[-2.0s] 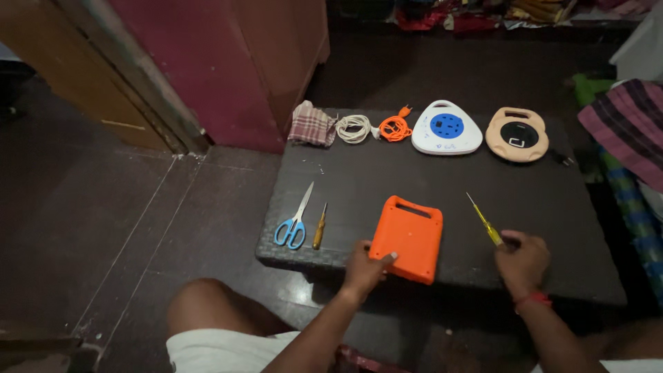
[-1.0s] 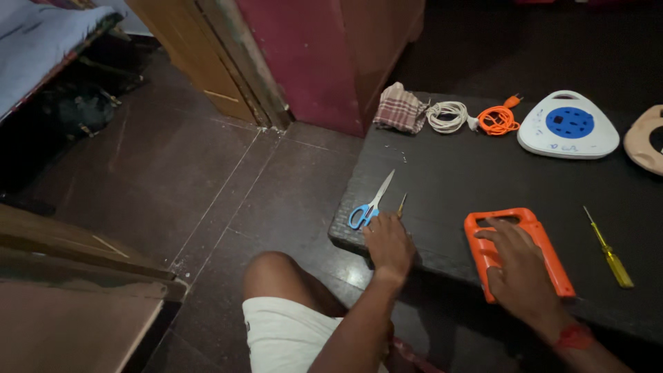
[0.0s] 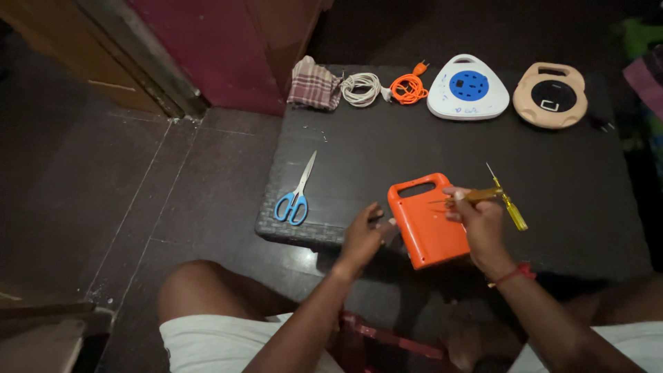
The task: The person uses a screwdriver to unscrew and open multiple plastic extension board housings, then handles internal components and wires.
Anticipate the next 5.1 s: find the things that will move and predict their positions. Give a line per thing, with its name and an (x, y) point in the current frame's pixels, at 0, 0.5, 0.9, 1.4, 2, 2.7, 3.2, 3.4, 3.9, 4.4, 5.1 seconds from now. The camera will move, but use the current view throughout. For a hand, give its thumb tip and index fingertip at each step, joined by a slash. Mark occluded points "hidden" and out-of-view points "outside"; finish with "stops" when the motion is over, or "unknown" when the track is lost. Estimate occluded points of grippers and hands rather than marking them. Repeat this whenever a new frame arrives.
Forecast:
orange extension board housing: (431, 221) (437, 211) (444, 206) (438, 208) (448, 223) (446, 224) (452, 229) (450, 229) (444, 225) stops
amber-handled screwdriver: (468, 197) (451, 192) (456, 188) (441, 201) (424, 194) (428, 192) (428, 198) (426, 200) (422, 196) (420, 195) (427, 193)
left hand: (391, 221)/(377, 203) (417, 229)/(403, 203) (419, 233)/(407, 203) (420, 232)/(408, 205) (425, 225)/(423, 211) (429, 226)/(423, 207) (431, 226)/(426, 208) (429, 226)/(426, 212) (426, 224)/(423, 211) stops
right hand: (458, 191)/(447, 190) (447, 189)/(445, 179) (452, 188)/(448, 184) (431, 207)/(426, 194) (418, 201)/(416, 175) (424, 194)/(421, 176) (429, 202)/(409, 181) (426, 203)/(411, 172) (419, 200)/(418, 172) (422, 199)/(415, 179) (415, 197)/(420, 176)

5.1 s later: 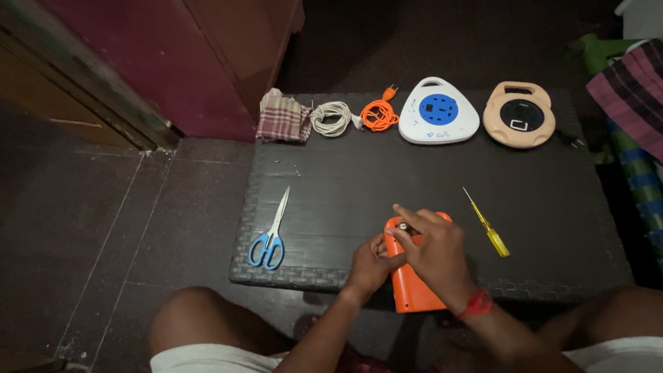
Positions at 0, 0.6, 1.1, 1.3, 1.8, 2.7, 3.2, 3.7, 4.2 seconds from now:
amber-handled screwdriver: (402, 228) (401, 233) (400, 230) (394, 239) (400, 235) (404, 232) (400, 233) stops
left hand: (407, 255)/(401, 237) (407, 256)/(404, 241) (407, 257)/(406, 244) (407, 258)/(404, 242) (407, 255)/(404, 242) (408, 256)/(404, 242) (409, 257)/(407, 240) (408, 257)/(406, 239) (403, 258)/(401, 250)
right hand: (391, 232)/(394, 210) (402, 235)/(389, 209) (395, 232)/(389, 218) (393, 239)/(378, 227) (389, 238)/(386, 218) (394, 233)/(396, 218) (402, 231)/(384, 220) (395, 232)/(386, 214) (388, 240)/(387, 222)

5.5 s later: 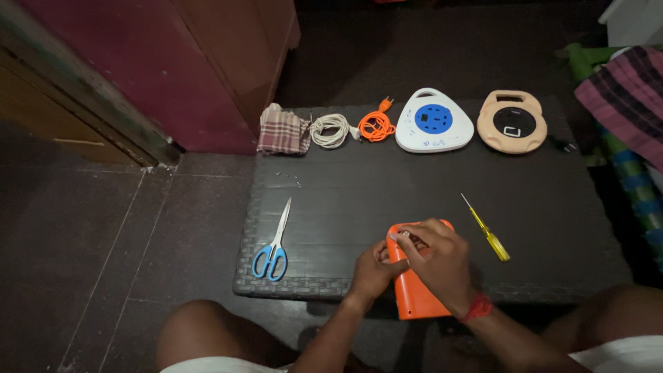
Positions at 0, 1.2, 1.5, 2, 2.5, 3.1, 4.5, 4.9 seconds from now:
orange extension board housing: (424, 270) (427, 271) (422, 276) (427, 272) (411, 257) (433, 273) (419, 258) (421, 258)
amber-handled screwdriver: (410, 237) (401, 237) (401, 240) (401, 248) (461, 245) (455, 284) hidden hidden
left hand: (410, 259)/(407, 243) (408, 262)/(408, 249) (408, 261)/(407, 246) (410, 261)/(405, 245) (394, 253)/(371, 228) (377, 258)/(370, 247) (375, 260)/(371, 249) (377, 263)/(373, 255)
right hand: (395, 236)/(401, 227) (397, 242)/(389, 222) (393, 238)/(392, 224) (400, 250)/(379, 239) (440, 223)/(435, 212) (437, 245)/(430, 235) (565, 181)/(554, 172) (531, 206)/(526, 202)

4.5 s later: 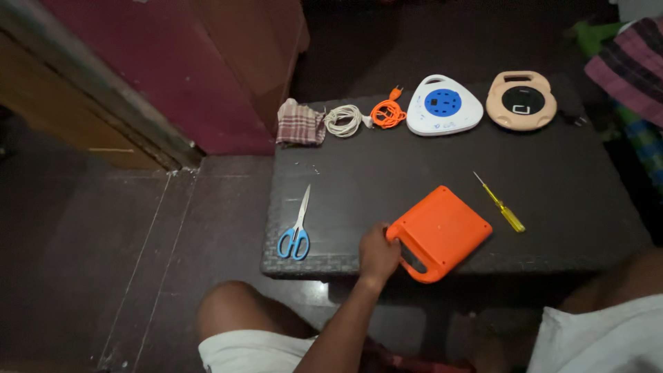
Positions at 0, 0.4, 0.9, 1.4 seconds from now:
amber-handled screwdriver: hidden hidden (448, 217) (433, 211)
left hand: (396, 236)/(392, 227) (398, 239)/(394, 232) (413, 242)/(404, 228) (420, 249)/(412, 236)
right hand: (578, 142)/(568, 136) (546, 168)/(541, 167) (445, 205)/(442, 207) (433, 206)/(431, 193)

